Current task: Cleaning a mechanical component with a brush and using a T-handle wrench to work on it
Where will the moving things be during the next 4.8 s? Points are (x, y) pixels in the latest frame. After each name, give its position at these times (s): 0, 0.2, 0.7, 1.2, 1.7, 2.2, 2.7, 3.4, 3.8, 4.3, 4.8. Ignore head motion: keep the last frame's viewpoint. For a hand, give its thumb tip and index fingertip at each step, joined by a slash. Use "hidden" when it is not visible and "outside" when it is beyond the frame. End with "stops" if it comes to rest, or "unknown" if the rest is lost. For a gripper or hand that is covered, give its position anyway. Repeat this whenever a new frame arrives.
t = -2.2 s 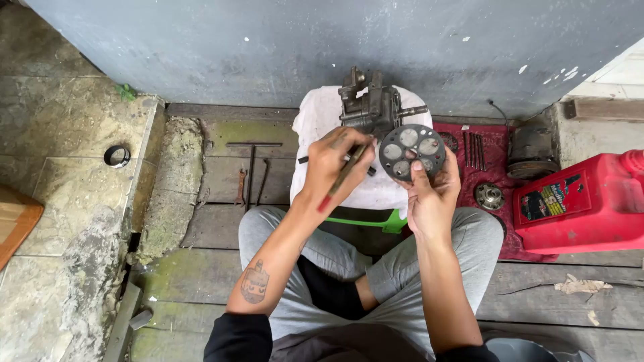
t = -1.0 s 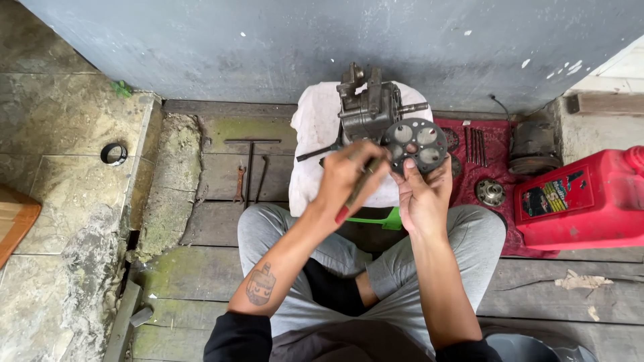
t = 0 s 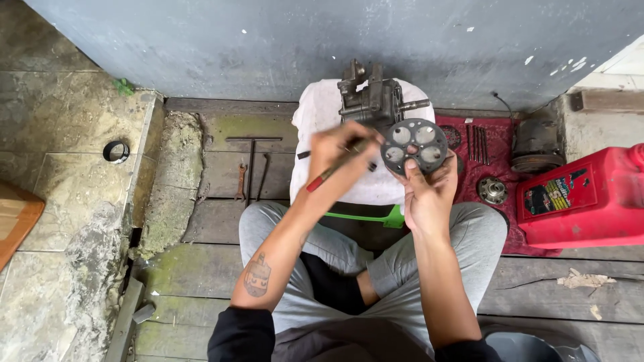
brush with red-tipped wooden handle: (339, 165) (318, 155) (321, 143) (345, 176) (353, 172) (347, 178) (362, 185) (364, 192) (361, 181) (316, 161) (322, 170)
round metal valve plate with holes: (414, 149) (418, 146) (393, 153) (410, 144) (418, 142) (423, 142) (419, 140) (401, 150) (397, 155) (405, 160) (385, 167)
left hand: (378, 140)/(378, 141) (375, 138)/(364, 134) (371, 142)/(362, 133) (377, 143)/(373, 154) (383, 148)/(381, 155) (386, 149)/(384, 154) (398, 165)/(395, 168) (400, 161)/(397, 168) (401, 154)/(399, 157) (364, 136)/(354, 135) (367, 151)/(354, 145)
right hand: (412, 157)/(432, 148) (414, 158)/(430, 143) (403, 162)/(402, 151) (413, 153)/(417, 144) (424, 149)/(427, 143) (427, 150)/(431, 144) (426, 150)/(433, 144) (401, 158)/(409, 142) (399, 161)/(405, 145) (422, 162)/(417, 145) (390, 185)/(413, 141)

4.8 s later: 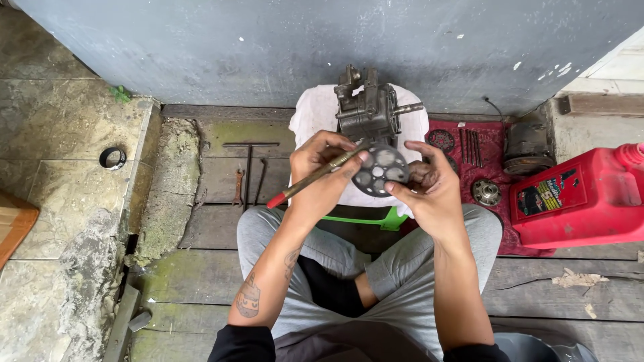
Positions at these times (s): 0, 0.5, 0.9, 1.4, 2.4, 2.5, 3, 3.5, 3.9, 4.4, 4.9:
brush with red-tipped wooden handle: (319, 174) (330, 173) (312, 169) (328, 169) (354, 177) (330, 159) (349, 176) (340, 174) (352, 182) (326, 177) (345, 188)
round metal valve plate with holes: (380, 171) (387, 181) (388, 187) (380, 175) (389, 165) (386, 166) (386, 166) (385, 167) (390, 168) stops
left hand: (363, 155)/(349, 150) (361, 158)/(361, 157) (359, 145)/(350, 143) (372, 146)/(369, 141) (388, 154)/(388, 159) (360, 132)/(358, 135) (380, 157)/(378, 163) (372, 146)/(371, 151) (387, 162)/(388, 167) (364, 148)/(362, 155) (376, 169)/(374, 171)
right hand: (385, 188)/(407, 145) (399, 175)/(407, 160) (402, 178)/(410, 161) (402, 167)/(409, 149) (402, 174)/(402, 153) (405, 176)/(404, 154) (399, 174)/(398, 153) (402, 173)/(400, 153) (404, 175)/(402, 154) (408, 173)/(408, 153) (408, 171)/(409, 149)

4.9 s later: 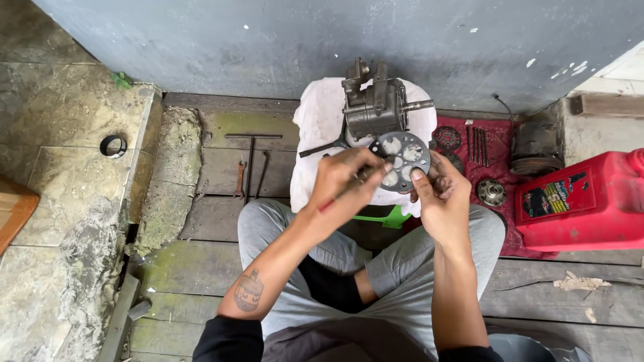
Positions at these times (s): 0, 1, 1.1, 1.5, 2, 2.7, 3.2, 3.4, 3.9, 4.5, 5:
brush with red-tipped wooden handle: (352, 186) (348, 186) (335, 168) (337, 176) (360, 186) (354, 186) (332, 170) (341, 178) (358, 179) (365, 173) (365, 185)
round metal valve plate with holes: (399, 162) (397, 162) (404, 159) (406, 154) (409, 151) (408, 153) (409, 150) (407, 150) (400, 153) (401, 159) (405, 159)
left hand: (385, 167)/(382, 170) (384, 169)/(379, 171) (369, 150)/(367, 152) (368, 151)/(366, 156) (394, 166)/(393, 170) (390, 164)/(386, 170) (386, 159)/(377, 153) (385, 158)/(383, 146) (393, 149)/(395, 153) (405, 144)/(406, 144) (410, 151)/(414, 151)
right hand: (416, 169)/(418, 148) (413, 171)/(414, 149) (421, 168)/(423, 148) (423, 165)/(428, 146) (426, 162)/(430, 143) (426, 164)/(431, 144) (427, 163)/(432, 144) (424, 162)/(428, 142) (417, 166)/(420, 147) (413, 167)/(415, 150) (415, 169)/(415, 151)

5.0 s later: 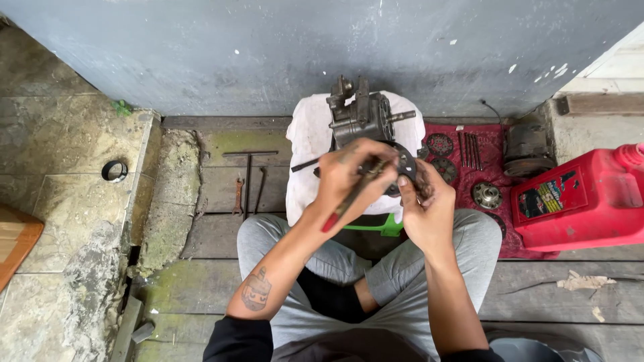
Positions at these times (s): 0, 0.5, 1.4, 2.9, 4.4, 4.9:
brush with red-tipped wooden handle: (352, 196) (362, 201) (311, 183) (338, 205) (309, 186) (287, 172)
round metal valve plate with holes: (391, 168) (396, 168) (388, 168) (386, 174) (397, 175) (388, 185)
left hand: (393, 160)/(397, 161) (404, 168)/(400, 171) (359, 170)/(347, 169) (383, 184)/(383, 176) (343, 158)/(340, 161) (341, 163)/(322, 161)
right hand: (402, 177)/(401, 159) (402, 180)/(397, 162) (406, 175)/(401, 178) (396, 190)/(408, 147) (415, 188)/(423, 148) (404, 195)/(405, 154)

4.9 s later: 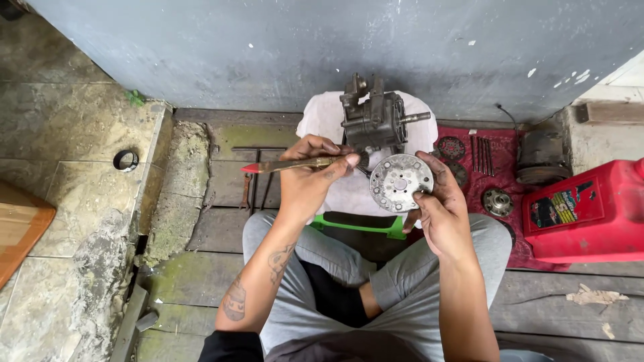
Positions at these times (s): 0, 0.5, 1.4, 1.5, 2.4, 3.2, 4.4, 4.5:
brush with red-tipped wooden handle: (302, 163) (280, 118) (341, 130) stops
round metal valve plate with holes: (401, 183) (404, 183) (406, 181) (405, 180) (393, 173) (393, 174) (487, 180) (481, 184)
left hand: (356, 158)/(337, 155) (303, 111)/(305, 128) (323, 122)/(333, 97) (342, 142)/(347, 134) (369, 190)/(368, 168) (372, 182)/(364, 166) (371, 173)/(351, 177) (365, 174)/(345, 179)
right hand: (417, 195)/(422, 153) (421, 196)/(427, 154) (422, 193)/(430, 152) (422, 191)/(429, 149) (392, 197)/(429, 144) (374, 200)/(410, 143) (480, 208)/(516, 175) (476, 211)/(506, 184)

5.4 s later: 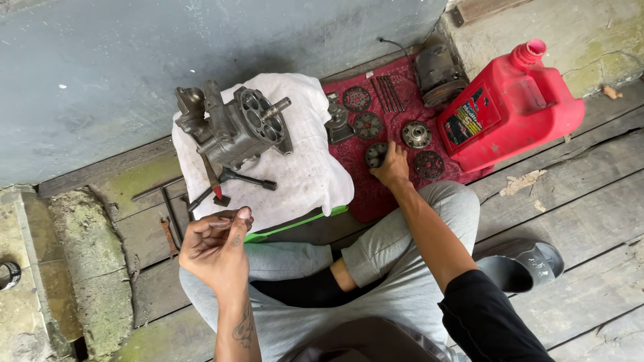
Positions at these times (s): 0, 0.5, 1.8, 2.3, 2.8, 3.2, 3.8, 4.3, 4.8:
round metal valve plate with holes: (379, 156) (391, 166) (392, 165) (388, 173) stops
left hand: (242, 216)/(224, 224) (246, 212)/(229, 229) (235, 220)/(219, 236) (204, 214)/(173, 197) (248, 199)/(207, 176) (242, 198)/(208, 175) (240, 197)/(209, 175) (242, 195)/(229, 171) (233, 197)/(235, 169)
right hand: (375, 172)/(390, 142) (381, 182)/(398, 160) (386, 174)/(402, 146) (334, 155)/(339, 122) (287, 178)/(296, 142) (289, 177)/(294, 142) (286, 180)/(296, 140) (228, 172)/(227, 77) (224, 142)/(231, 94)

